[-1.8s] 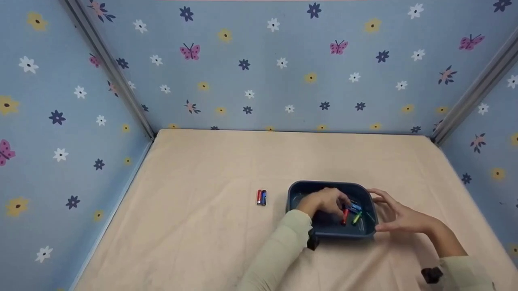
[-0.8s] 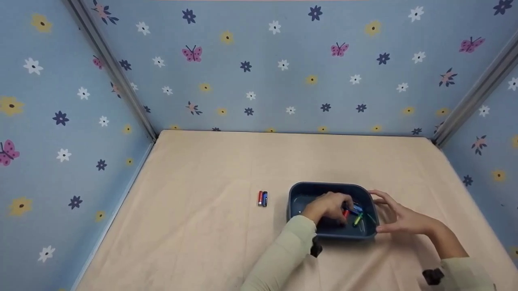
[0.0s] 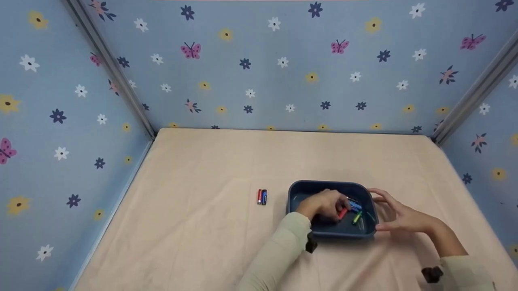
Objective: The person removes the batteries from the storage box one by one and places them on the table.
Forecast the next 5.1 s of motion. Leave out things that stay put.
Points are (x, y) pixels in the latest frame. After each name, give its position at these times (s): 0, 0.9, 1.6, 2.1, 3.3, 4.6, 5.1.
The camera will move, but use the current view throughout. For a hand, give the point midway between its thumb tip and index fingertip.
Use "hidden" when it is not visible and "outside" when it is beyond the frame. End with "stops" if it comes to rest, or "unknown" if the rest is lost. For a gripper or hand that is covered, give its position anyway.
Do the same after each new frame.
red battery: (342, 213) (343, 215) (343, 209) (331, 202) (279, 187) (256, 194) (257, 196)
left hand: (339, 213) (337, 213) (336, 206) (324, 200) (272, 184) (248, 191) (250, 193)

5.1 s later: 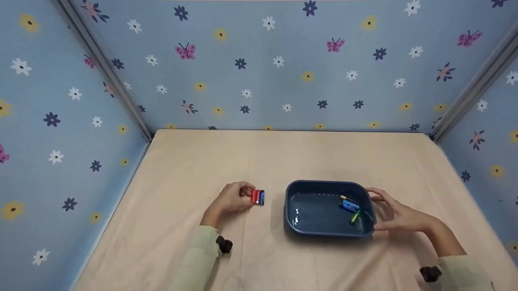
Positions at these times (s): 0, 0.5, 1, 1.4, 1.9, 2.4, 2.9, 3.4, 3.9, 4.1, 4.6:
left hand: (248, 194) (247, 192) (245, 182) (246, 170) (258, 169) (277, 169) (298, 177) (319, 191) (331, 195) (334, 196) (336, 197)

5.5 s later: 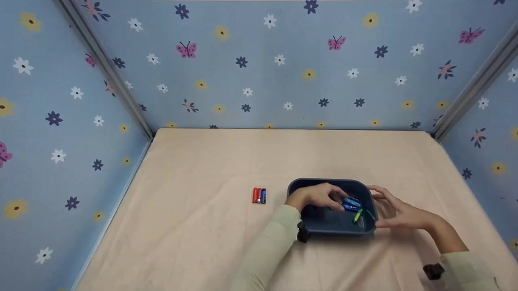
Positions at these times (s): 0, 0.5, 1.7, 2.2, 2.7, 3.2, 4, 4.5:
dark blue battery: (350, 208) (349, 210) (348, 210) (346, 209) (345, 210) (342, 210) (340, 204) (334, 201)
left hand: (339, 201) (343, 206) (345, 211) (343, 207) (340, 208) (337, 207) (334, 201) (326, 199)

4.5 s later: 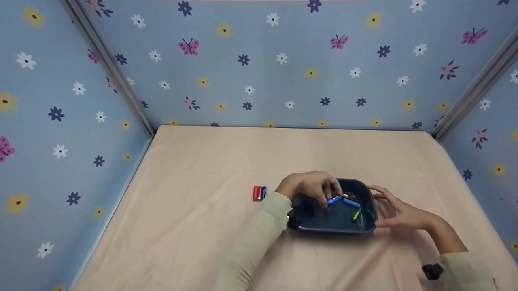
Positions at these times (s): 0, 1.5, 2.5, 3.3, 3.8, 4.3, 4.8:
dark blue battery: (334, 200) (258, 184) (251, 191) stops
left hand: (327, 197) (253, 183) (245, 190) (245, 188) (248, 174) (262, 173) (280, 177)

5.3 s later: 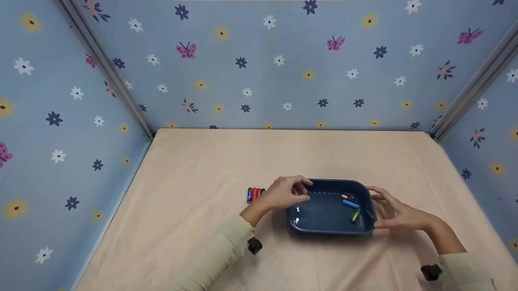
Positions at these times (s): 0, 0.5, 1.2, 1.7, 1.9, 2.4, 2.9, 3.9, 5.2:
left hand: (304, 187) (320, 196) (336, 197) (344, 201) (348, 203) (350, 209) (351, 212) (349, 213) (344, 212)

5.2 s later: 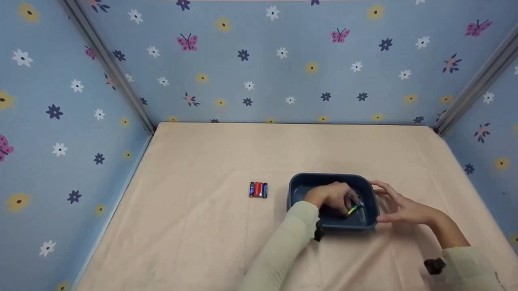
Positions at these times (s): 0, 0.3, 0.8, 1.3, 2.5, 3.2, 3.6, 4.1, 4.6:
green and yellow battery: (352, 210) (352, 210) (349, 207) (336, 200) (292, 185) (261, 183) (251, 185) (248, 187) (248, 189)
left hand: (346, 207) (347, 206) (344, 203) (331, 198) (285, 181) (256, 181) (245, 183) stops

